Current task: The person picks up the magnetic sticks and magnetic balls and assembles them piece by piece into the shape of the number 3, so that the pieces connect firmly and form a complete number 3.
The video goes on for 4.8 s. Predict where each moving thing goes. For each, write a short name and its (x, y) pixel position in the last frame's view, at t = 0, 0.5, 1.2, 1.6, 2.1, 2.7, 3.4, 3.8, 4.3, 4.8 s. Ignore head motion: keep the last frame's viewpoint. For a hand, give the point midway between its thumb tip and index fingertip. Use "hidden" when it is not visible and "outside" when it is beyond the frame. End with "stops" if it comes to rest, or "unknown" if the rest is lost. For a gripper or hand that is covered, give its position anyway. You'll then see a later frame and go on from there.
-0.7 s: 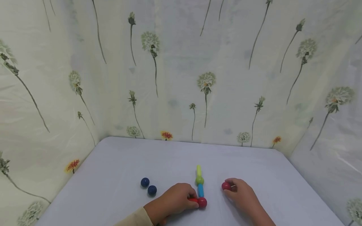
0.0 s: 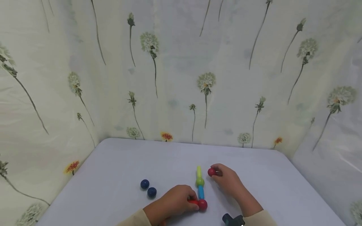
red magnetic ball: (212, 172) (202, 161) (199, 165) stops
red magnetic stick: hidden hidden hidden hidden (162, 215) (162, 215) (163, 216) (164, 213) (166, 206) (168, 202)
left hand: (204, 203) (204, 203) (203, 203) (203, 202) (191, 182) (175, 205) (173, 214) (173, 213) (176, 204) (177, 200)
right hand: (217, 170) (208, 159) (206, 162) stops

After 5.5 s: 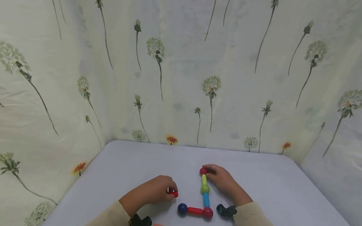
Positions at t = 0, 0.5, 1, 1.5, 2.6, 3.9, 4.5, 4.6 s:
red magnetic stick: (173, 193) (181, 180) (188, 173) (193, 172) stops
left hand: (183, 193) (190, 182) (197, 174) (201, 172) (200, 167) (173, 163) (162, 178) (161, 179)

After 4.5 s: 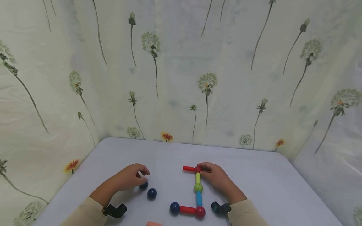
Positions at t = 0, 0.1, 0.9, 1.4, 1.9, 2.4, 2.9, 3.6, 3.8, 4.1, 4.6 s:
dark blue magnetic ball: (144, 185) (144, 185) (143, 184) (147, 182) (153, 177) (163, 170) (175, 167) (179, 168) stops
left hand: (157, 175) (156, 177) (154, 181) (156, 179) (162, 175) (172, 168) (183, 165) (187, 166) stops
right hand: (205, 167) (205, 167) (205, 167) (205, 167) (205, 167) (205, 167) (205, 167) (205, 167) (205, 167) (206, 169) (205, 184)

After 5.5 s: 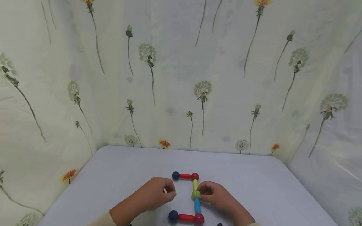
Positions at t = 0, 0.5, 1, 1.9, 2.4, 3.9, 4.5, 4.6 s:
peach magnetic stick: hidden hidden hidden hidden (169, 202) (186, 195) stops
left hand: (183, 192) outside outside outside (179, 201) (198, 186) (182, 186) (178, 188)

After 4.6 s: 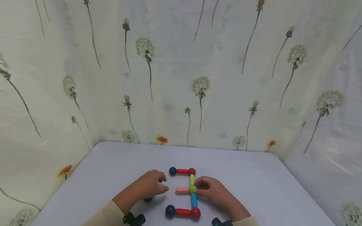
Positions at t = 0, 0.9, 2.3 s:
dark blue magnetic ball: (148, 199) (147, 197) (163, 192)
left hand: (175, 183) (158, 192) (172, 190)

